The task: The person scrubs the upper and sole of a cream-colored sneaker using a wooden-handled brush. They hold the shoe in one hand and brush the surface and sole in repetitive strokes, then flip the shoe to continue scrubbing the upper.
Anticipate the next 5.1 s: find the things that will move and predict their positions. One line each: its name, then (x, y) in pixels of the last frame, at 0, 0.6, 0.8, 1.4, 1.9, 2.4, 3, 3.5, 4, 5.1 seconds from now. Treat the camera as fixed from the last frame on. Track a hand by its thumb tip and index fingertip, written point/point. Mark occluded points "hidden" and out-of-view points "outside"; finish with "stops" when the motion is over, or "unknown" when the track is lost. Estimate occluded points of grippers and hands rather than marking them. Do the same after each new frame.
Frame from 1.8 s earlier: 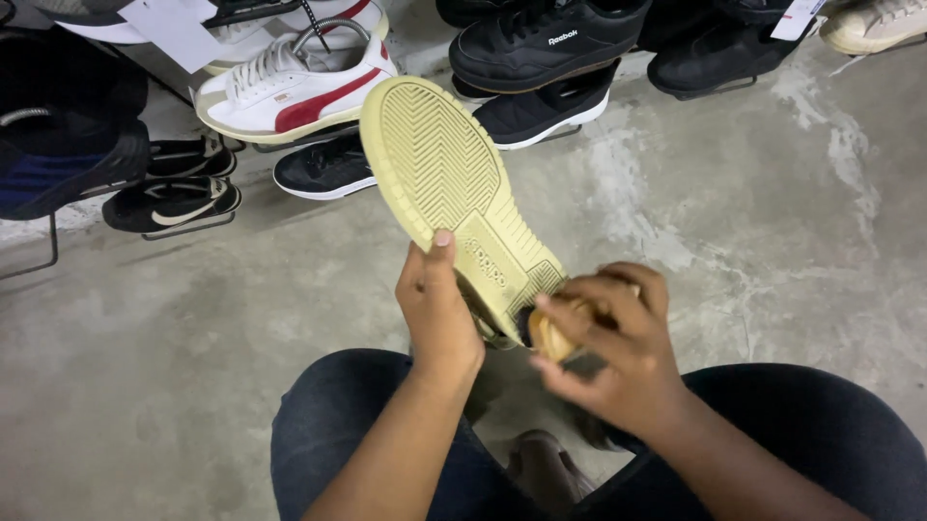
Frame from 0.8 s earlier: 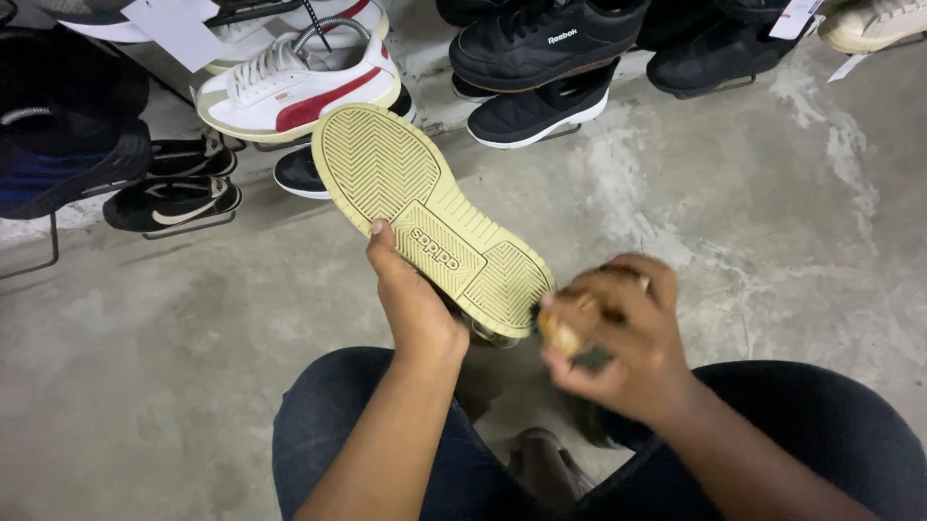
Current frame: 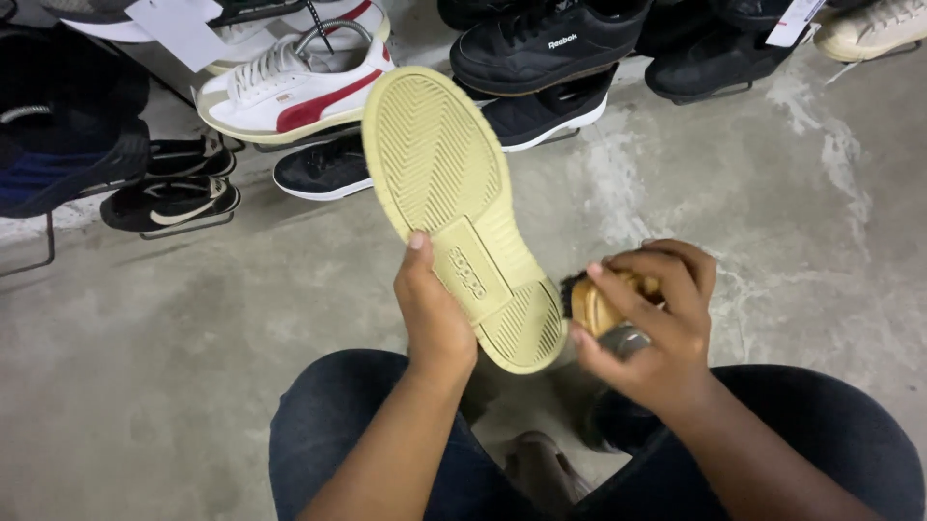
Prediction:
cream Adidas sneaker: (461, 220) (493, 222) (497, 226) (515, 234) (551, 245) (552, 248) (537, 239) stops
wooden-handled scrub brush: (608, 298) (582, 311) (569, 334) (591, 311) (606, 307) (634, 274) (619, 284) (618, 298) (609, 301) (606, 301)
left hand: (416, 239)/(450, 208) (473, 248)/(479, 214) (471, 247)/(482, 216) (496, 247)/(506, 218) (526, 262)/(543, 248) (527, 261)/(540, 246) (507, 254)/(523, 231) (499, 254)/(517, 227) (500, 254)/(512, 234) (506, 256)/(522, 248)
right hand: (568, 320)/(593, 268) (537, 335)/(552, 292) (520, 377)/(535, 339) (546, 334)/(563, 293) (555, 329)/(587, 285) (591, 285)/(622, 243) (576, 302)/(603, 256) (575, 319)/(606, 269) (565, 321)/(592, 273) (557, 332)/(592, 285)

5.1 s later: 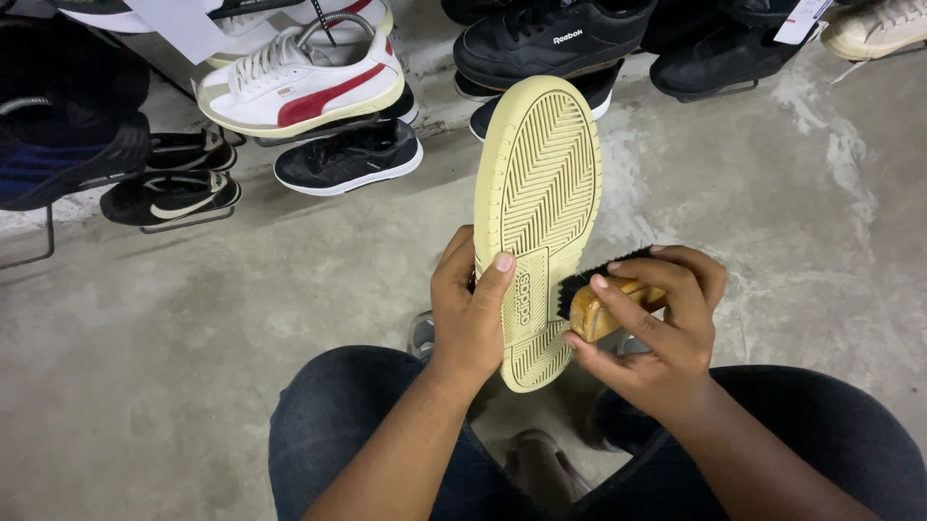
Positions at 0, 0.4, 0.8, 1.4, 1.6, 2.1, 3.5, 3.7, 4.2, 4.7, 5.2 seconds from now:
cream Adidas sneaker: (536, 232) (537, 233) (537, 232) (537, 233) (534, 233) (527, 229) (550, 241) (533, 242) (529, 242) (559, 248) (559, 252)
wooden-handled scrub brush: (610, 300) (610, 299) (610, 298) (606, 301) (604, 300) (636, 270) (616, 305) (639, 272) (610, 304) (600, 302) (632, 281)
left hand: (510, 253)/(526, 244) (511, 256)/(525, 245) (510, 255)/(525, 245) (513, 256)/(524, 244) (509, 256)/(522, 246) (501, 253)/(515, 238) (524, 264)/(536, 241) (508, 252)/(521, 245) (503, 244)/(509, 256) (552, 264)/(543, 235) (549, 265)/(541, 239)
right hand: (560, 331)/(596, 283) (560, 329)/(593, 283) (558, 329)/(593, 281) (557, 326)/(585, 281) (557, 326)/(583, 282) (584, 288)/(600, 249) (565, 331)/(601, 283) (594, 278)/(622, 241) (567, 327)/(596, 272) (547, 323)/(574, 274) (587, 299)/(620, 245)

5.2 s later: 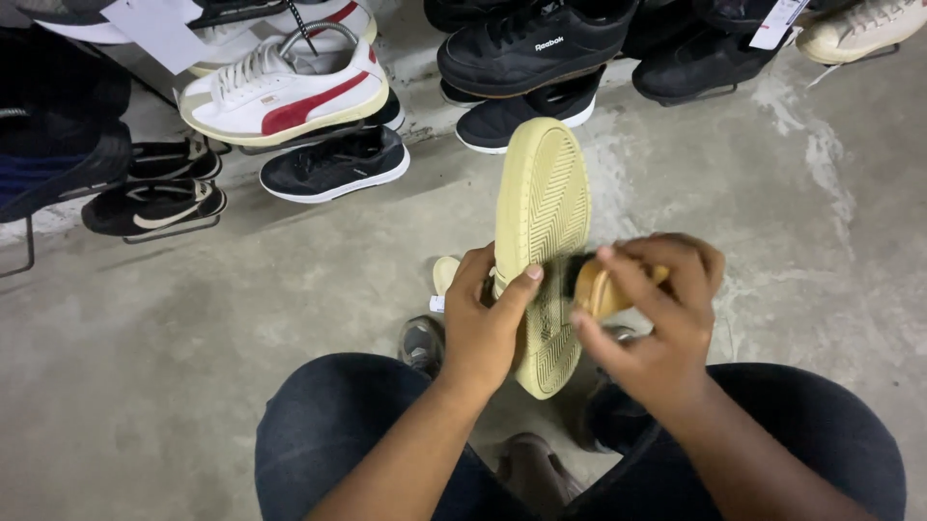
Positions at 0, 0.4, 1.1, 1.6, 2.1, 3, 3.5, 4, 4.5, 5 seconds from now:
cream Adidas sneaker: (543, 256) (521, 244) (481, 237) (483, 269) (527, 303) (547, 229) (525, 231) (522, 226) (517, 216) (524, 212)
wooden-handled scrub brush: (614, 284) (568, 326) (594, 279) (616, 339) (612, 372) (733, 263) (638, 251) (677, 228) (697, 223) (664, 248)
left hand: (533, 269)/(525, 244) (508, 257)/(511, 243) (452, 224)/(468, 221) (418, 216)/(482, 229) (477, 220)/(526, 269) (440, 219)/(434, 243) (442, 223)/(421, 254) (432, 215)/(414, 243) (412, 222)/(416, 241) (409, 216)/(432, 228)
right hand: (570, 302)/(601, 248) (524, 363)/(544, 308) (570, 298)/(583, 238) (561, 343)/(579, 266) (569, 372)/(555, 317) (664, 266)/(758, 203) (621, 268)/(655, 200) (646, 232)/(674, 194) (664, 229)/(691, 192) (642, 255)/(666, 221)

